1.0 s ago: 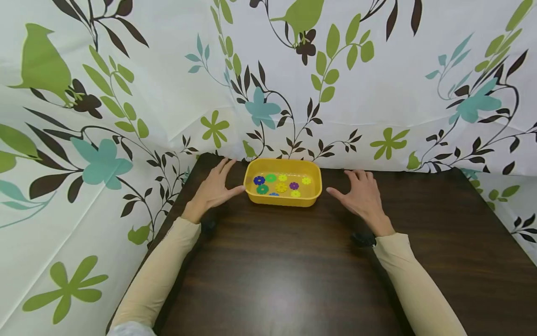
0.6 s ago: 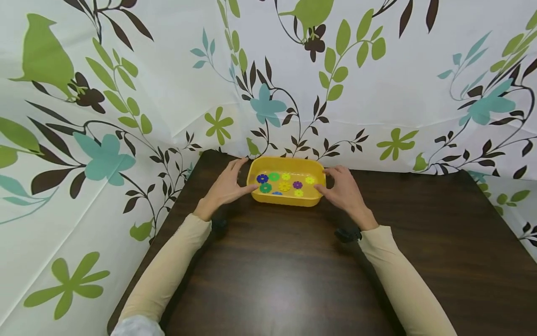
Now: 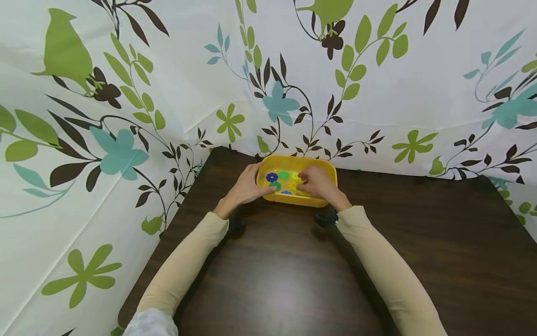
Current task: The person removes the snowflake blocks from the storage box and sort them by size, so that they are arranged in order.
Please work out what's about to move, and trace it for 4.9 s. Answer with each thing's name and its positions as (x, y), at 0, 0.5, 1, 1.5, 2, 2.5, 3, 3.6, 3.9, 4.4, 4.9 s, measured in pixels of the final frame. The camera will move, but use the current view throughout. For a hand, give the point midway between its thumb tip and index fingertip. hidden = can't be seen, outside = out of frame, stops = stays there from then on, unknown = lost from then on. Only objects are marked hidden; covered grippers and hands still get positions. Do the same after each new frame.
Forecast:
yellow snowflake block: (294, 185) (294, 185) (291, 185) (291, 183) (298, 180) (318, 181) (338, 184) (347, 187) (345, 191) (342, 193) (341, 194)
right hand: (296, 183) (293, 191) (292, 190) (290, 190) (297, 185) (315, 183) (336, 186) (346, 189) (343, 192) (339, 195) (338, 195)

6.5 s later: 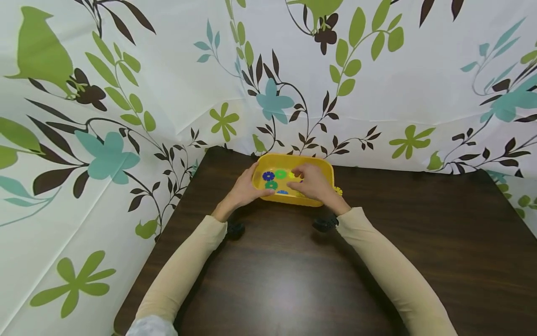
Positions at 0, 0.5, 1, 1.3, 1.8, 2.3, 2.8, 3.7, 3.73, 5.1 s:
dark green snowflake block: (271, 185) (271, 185) (271, 185) (269, 184) (271, 180) (281, 177) (304, 179) (343, 181) (343, 181) (350, 193)
right hand: (289, 179) (274, 189) (269, 189) (266, 187) (270, 187) (279, 184) (302, 181) (343, 183) (344, 184) (351, 196)

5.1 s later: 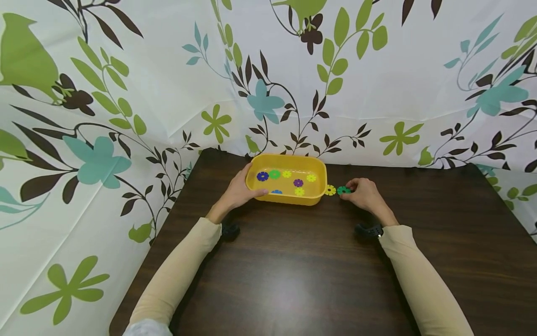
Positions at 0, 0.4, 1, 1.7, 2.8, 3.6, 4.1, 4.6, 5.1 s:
light green snowflake block: (274, 175) (274, 175) (274, 175) (274, 175) (272, 174) (274, 173) (283, 172) (300, 174) (322, 174)
right hand: (344, 193) (344, 190) (322, 168) (280, 175) (273, 179) (274, 179) (282, 178) (297, 176) (321, 177)

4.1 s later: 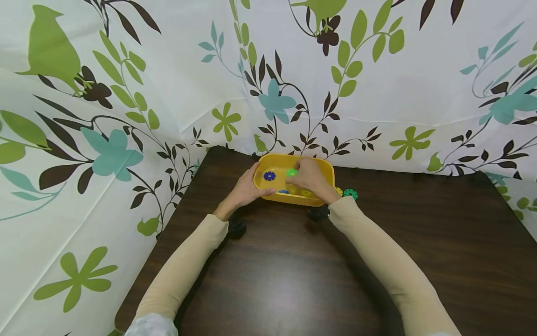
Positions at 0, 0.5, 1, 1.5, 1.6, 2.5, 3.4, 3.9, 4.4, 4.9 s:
light green snowflake block: (291, 173) (308, 175) (330, 176) (350, 184) (355, 185) (366, 196) stops
right hand: (290, 178) (305, 176) (330, 178) (351, 185) (355, 187) (366, 196) (360, 186) (329, 177) (298, 174) (278, 176)

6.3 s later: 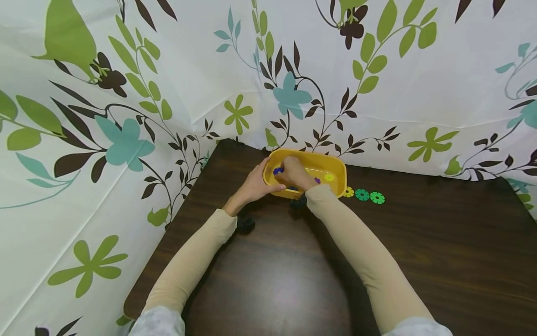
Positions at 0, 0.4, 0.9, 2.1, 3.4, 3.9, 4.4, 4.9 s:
dark blue snowflake block: (279, 171) (278, 171) (281, 170) (319, 169) (383, 190) (395, 197) stops
right hand: (278, 177) (277, 177) (281, 176) (317, 170) (384, 192) (395, 199) stops

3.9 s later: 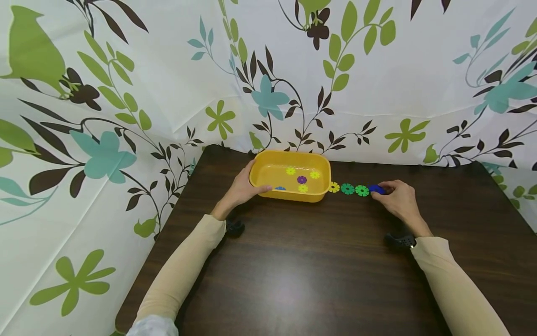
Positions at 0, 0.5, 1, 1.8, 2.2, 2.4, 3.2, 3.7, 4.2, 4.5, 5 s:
light blue snowflake block: (280, 189) (280, 189) (280, 189) (280, 189) (280, 189) (280, 189) (280, 189) (281, 188) (283, 189) (284, 187) (287, 179)
right hand: (377, 191) (379, 193) (379, 192) (345, 172) (311, 171) (292, 178) (278, 189) (278, 192) (280, 191) (282, 191) (284, 183)

